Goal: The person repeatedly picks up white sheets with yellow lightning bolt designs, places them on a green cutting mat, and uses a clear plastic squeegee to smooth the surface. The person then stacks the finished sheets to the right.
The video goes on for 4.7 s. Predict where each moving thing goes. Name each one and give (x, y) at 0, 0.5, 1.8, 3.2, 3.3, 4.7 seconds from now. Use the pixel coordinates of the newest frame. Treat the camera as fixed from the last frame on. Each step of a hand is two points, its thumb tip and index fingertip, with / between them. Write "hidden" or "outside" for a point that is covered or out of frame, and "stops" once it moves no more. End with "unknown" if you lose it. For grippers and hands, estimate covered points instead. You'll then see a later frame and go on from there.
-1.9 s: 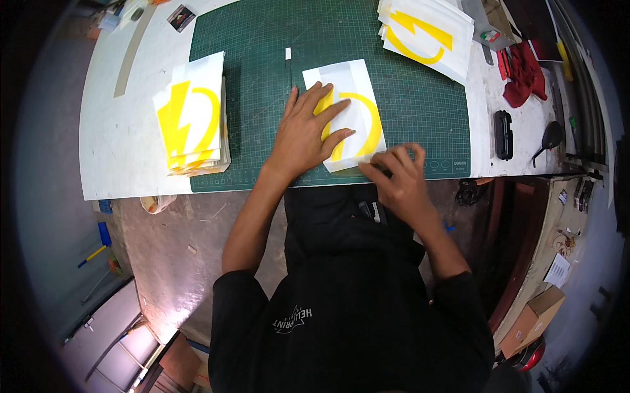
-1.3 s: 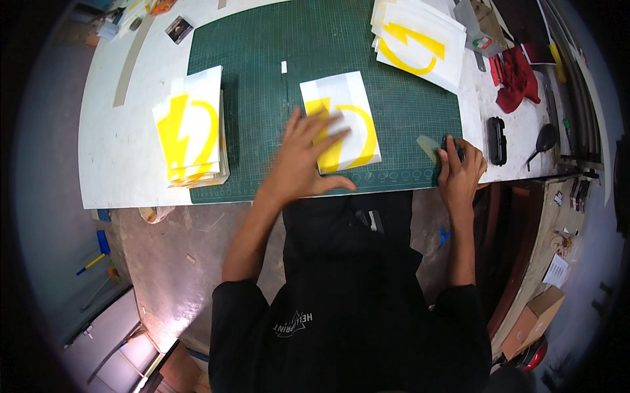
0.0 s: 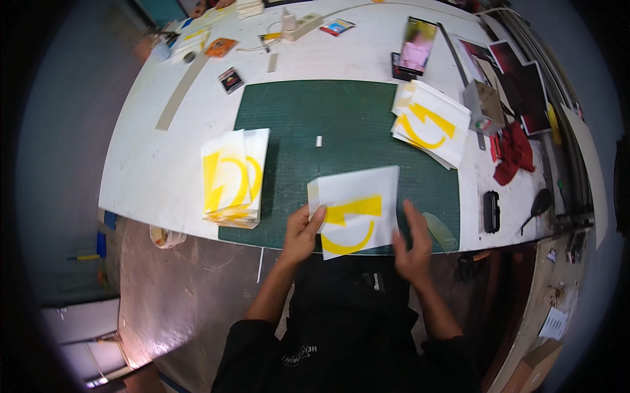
white sheet with yellow lightning bolt: (356, 211) (374, 226) (366, 222) (365, 194) stops
left hand: (322, 208)/(332, 203) (324, 208)/(332, 207) (336, 206)/(337, 213) (345, 229)/(347, 210) (349, 231)/(353, 212) (358, 260)/(354, 231)
right hand: (397, 231)/(402, 209) (415, 228)/(412, 225) (400, 208)/(389, 217) (387, 215)/(397, 199) (386, 215)/(396, 199) (368, 251)/(379, 234)

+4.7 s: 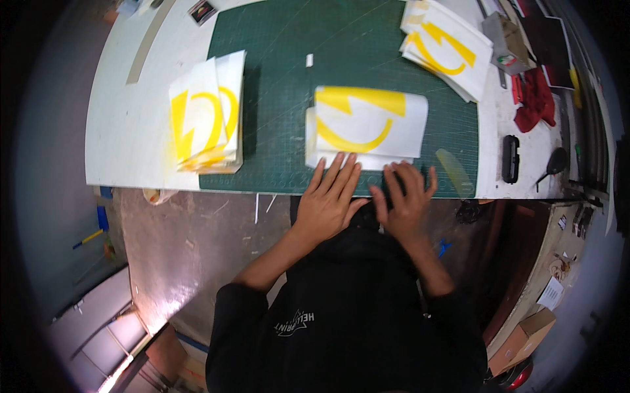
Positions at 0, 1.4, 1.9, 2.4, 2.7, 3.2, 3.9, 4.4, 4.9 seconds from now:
left hand: (362, 202)/(356, 167) (358, 166)/(360, 140) (363, 168)/(357, 127) (362, 165)/(344, 98) (357, 174)/(338, 80) (363, 178)/(358, 112) (344, 175)/(352, 156) (344, 180)/(350, 159) (344, 181)/(347, 158)
right hand: (373, 191)/(386, 171) (433, 84)/(420, 69) (371, 144)/(370, 112) (360, 133)/(366, 95) (357, 115)/(354, 80) (361, 160)/(370, 122) (386, 173)/(381, 155) (383, 180)/(382, 160) (384, 179)/(384, 160)

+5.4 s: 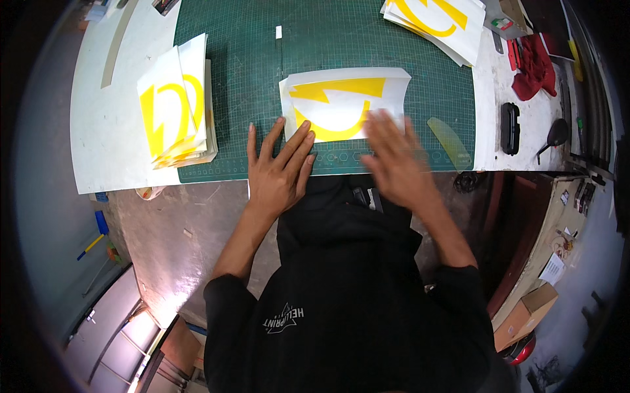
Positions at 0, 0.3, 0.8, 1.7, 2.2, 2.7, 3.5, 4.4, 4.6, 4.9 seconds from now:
white sheet with yellow lightning bolt: (344, 104) (346, 103) (344, 104) (349, 104) (346, 103) (346, 105) (352, 109) (343, 95) (344, 96) (342, 83)
clear plastic squeegee: (449, 141) (449, 141) (449, 141) (454, 146) (333, 83) (440, 120) (355, 120) (354, 134) (428, 124) (439, 117)
left hand: (309, 158)/(312, 135) (324, 141)/(314, 129) (328, 133)/(325, 88) (336, 130)/(318, 80) (337, 134)/(316, 80) (337, 132)/(312, 82) (348, 76)/(359, 69) (337, 165)/(349, 93) (339, 164)/(348, 92) (345, 136)/(349, 117)
right hand: (364, 159)/(366, 126) (380, 141)/(386, 121) (371, 108)/(364, 83) (450, 151)/(468, 144) (349, 96)/(353, 85) (433, 138)/(441, 127) (366, 147)/(357, 137) (376, 142)/(370, 125) (430, 139)/(438, 120) (438, 99)/(450, 79)

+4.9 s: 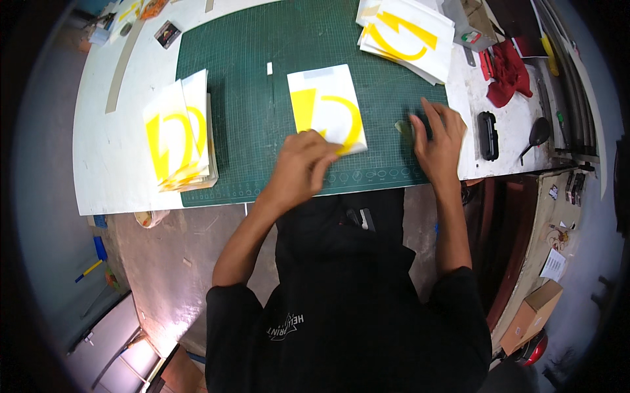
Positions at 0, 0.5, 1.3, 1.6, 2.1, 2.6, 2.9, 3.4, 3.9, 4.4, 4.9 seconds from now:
white sheet with yellow lightning bolt: (327, 112) (166, 117) (172, 129) stops
white sheet with yellow lightning bolt: (408, 35) (407, 34) (313, 152) (334, 159) (341, 151) (337, 141) (333, 114) (331, 118) (329, 121) (329, 128) (329, 137)
clear plastic squeegee: (408, 133) (420, 143) stops
left hand: (332, 159)/(335, 142) (168, 169)/(172, 153) (284, 155)/(297, 153) (272, 152)/(295, 154) (284, 151)/(260, 134) (289, 132)/(305, 123) (311, 145)/(295, 112) (317, 154)/(301, 128) (312, 165)/(309, 150) (325, 173)/(326, 155) (320, 199)/(314, 173)
right hand: (414, 118)/(424, 99) (419, 72)/(419, 68) (366, 163)/(367, 144) (389, 148)/(389, 147) (381, 152)/(364, 139) (391, 138)/(371, 125) (373, 137)/(377, 125) (370, 134)/(375, 124) (369, 137)/(374, 122) (354, 173)/(349, 156) (352, 193)/(354, 176)

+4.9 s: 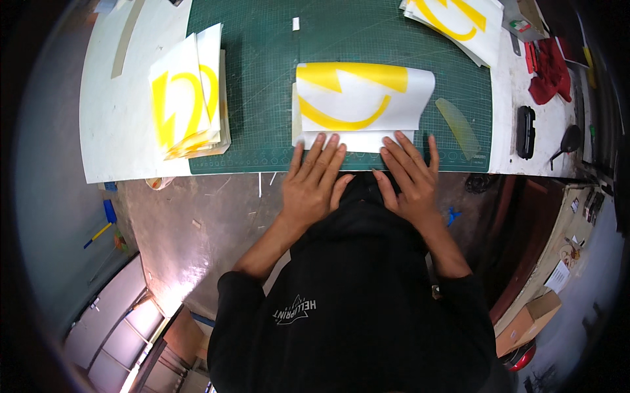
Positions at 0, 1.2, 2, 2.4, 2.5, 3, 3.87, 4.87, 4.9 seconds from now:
left hand: (342, 174)/(338, 145) (346, 147)/(349, 111) (348, 148)/(332, 66) (344, 157)/(323, 54) (345, 160)/(322, 55) (339, 157)/(324, 51) (330, 157)/(340, 137) (332, 161)/(337, 144) (332, 161)/(336, 144)
right hand: (379, 170)/(383, 152) (431, 58)/(431, 43) (347, 112)/(353, 61) (371, 98)/(380, 53) (395, 97)/(412, 58) (391, 170)/(407, 131) (386, 160)/(381, 146) (384, 165)/(381, 150) (384, 165)/(381, 150)

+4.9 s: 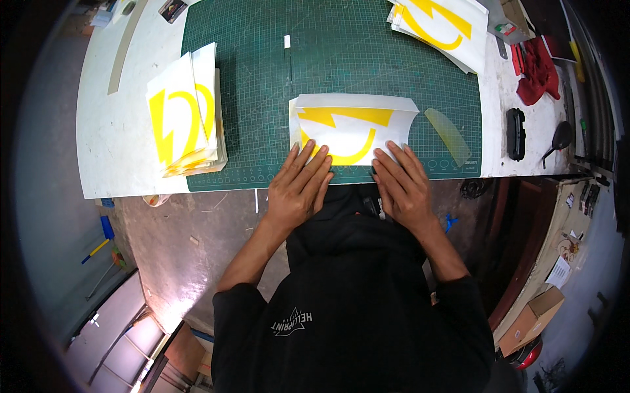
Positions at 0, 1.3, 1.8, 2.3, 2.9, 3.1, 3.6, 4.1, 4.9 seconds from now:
clear plastic squeegee: (448, 136) (448, 136) (448, 136) (448, 136) (448, 136) (448, 136) (448, 136) (398, 115) (432, 138)
left hand: (326, 175)/(330, 159) (337, 164)/(338, 149) (307, 161)/(307, 148) (304, 161)/(309, 143) (355, 164)/(352, 145) (355, 154)/(348, 120) (355, 149)/(327, 103) (359, 151)/(322, 102) (362, 155)/(322, 103)
right hand: (377, 177)/(374, 162) (362, 167)/(361, 152) (339, 165)/(333, 150) (407, 162)/(409, 150) (352, 103)/(345, 86) (354, 99)/(353, 84) (404, 135)/(416, 100) (414, 133)/(420, 118) (414, 160)/(425, 149)

